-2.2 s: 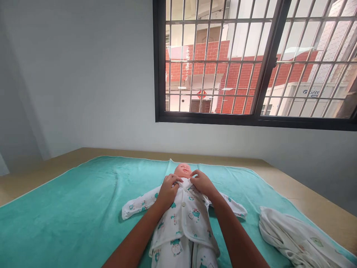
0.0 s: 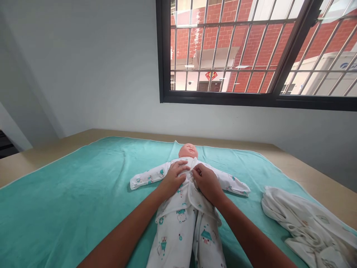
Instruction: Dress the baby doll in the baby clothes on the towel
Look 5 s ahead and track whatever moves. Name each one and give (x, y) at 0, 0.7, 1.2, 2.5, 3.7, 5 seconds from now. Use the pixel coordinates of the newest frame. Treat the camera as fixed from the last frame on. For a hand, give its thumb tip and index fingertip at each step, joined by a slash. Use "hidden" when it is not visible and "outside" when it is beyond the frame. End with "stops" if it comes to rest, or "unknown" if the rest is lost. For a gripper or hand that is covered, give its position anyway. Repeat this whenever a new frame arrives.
baby doll: (189, 174) (189, 174) (189, 174) (189, 174) (189, 174) (181, 174)
white baby shirt with teal print: (187, 189) (188, 186) (188, 178) (187, 183) (215, 184) (167, 182)
left hand: (184, 176)/(192, 170) (181, 175)/(188, 174) (183, 184)/(188, 179) (183, 185)/(193, 181) (145, 170)/(144, 167) (166, 174)/(163, 164)
right hand: (196, 171)/(196, 176) (199, 171)/(198, 169) (188, 185)/(197, 189) (194, 183)/(196, 191) (242, 177)/(248, 185) (180, 168)/(178, 162)

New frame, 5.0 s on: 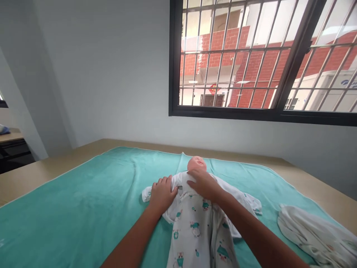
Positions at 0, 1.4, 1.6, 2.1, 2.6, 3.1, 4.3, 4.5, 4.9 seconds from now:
baby doll: (194, 188) hidden (201, 186) (201, 186) (207, 186) (202, 187) (186, 183) (187, 181) (196, 190)
white baby shirt with teal print: (177, 195) (175, 199) (171, 203) (177, 207) (243, 212) (246, 209) (228, 203) (229, 209) (234, 215)
left hand: (176, 187)/(173, 176) (161, 182)/(165, 180) (153, 179)/(158, 175) (162, 183)/(166, 181) (191, 178)/(192, 177) (224, 197)/(221, 182) (212, 174)/(205, 169) (220, 188)/(214, 182) (202, 178)/(200, 174)

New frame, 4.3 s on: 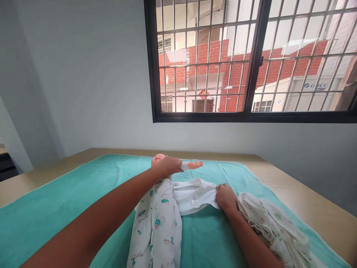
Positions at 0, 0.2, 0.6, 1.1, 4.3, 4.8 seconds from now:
baby doll: (160, 182) (162, 181) (167, 187) stops
white baby shirt with teal print: (194, 196) (194, 201) (194, 203) stops
left hand: (182, 172)/(177, 168) (189, 183)/(185, 179) (168, 175)/(169, 173) (150, 206)/(146, 198) (111, 260)/(146, 231) unknown
right hand: (218, 188)/(218, 191) (216, 188)/(216, 191) (206, 187)/(206, 181) (173, 214)/(178, 196) unknown

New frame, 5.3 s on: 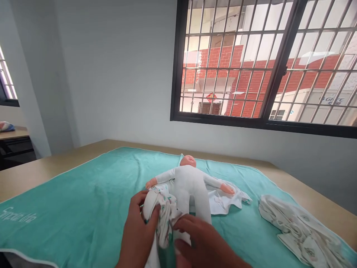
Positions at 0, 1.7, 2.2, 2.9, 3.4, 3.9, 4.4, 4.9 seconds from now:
baby doll: (190, 182) (163, 151) (141, 157) (118, 163) stops
white baby shirt with teal print: (218, 199) (218, 199) (218, 199) (218, 199) (195, 198) stops
left hand: (155, 205)/(149, 192) (156, 145)/(159, 148) unknown

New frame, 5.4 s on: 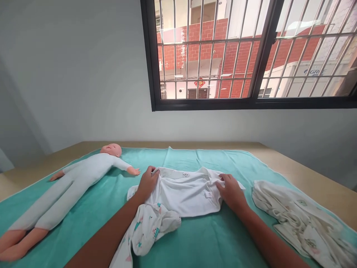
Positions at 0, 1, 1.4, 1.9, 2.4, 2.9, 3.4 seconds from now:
white baby shirt with teal print: (186, 192) (177, 193) (178, 192) (190, 198) (194, 193) (168, 217) hidden
white baby pants with teal print: (148, 227) (148, 227) (148, 227) (151, 232) (153, 234) (124, 255) hidden
left hand: (158, 171)/(157, 173) (163, 175)/(162, 178) (170, 168)/(176, 168) (185, 196)/(191, 179) (194, 205)/(192, 174) (146, 201)/(156, 185) unknown
right hand: (218, 182)/(219, 178) (201, 189)/(198, 180) (195, 191)/(194, 191) (195, 190)/(200, 178) (190, 201)/(193, 179) (197, 192)/(197, 184) (196, 198)/(193, 190)

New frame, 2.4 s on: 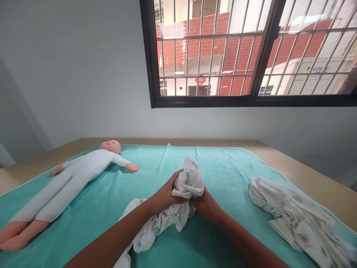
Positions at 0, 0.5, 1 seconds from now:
white baby shirt with teal print: (189, 186) (152, 193) hidden
white baby pants with teal print: (151, 226) (120, 249) hidden
left hand: (189, 198)/(189, 168) (141, 194)/(153, 178) unknown
right hand: (187, 195)/(190, 174) (194, 186)/(194, 178) (193, 192)/(190, 185)

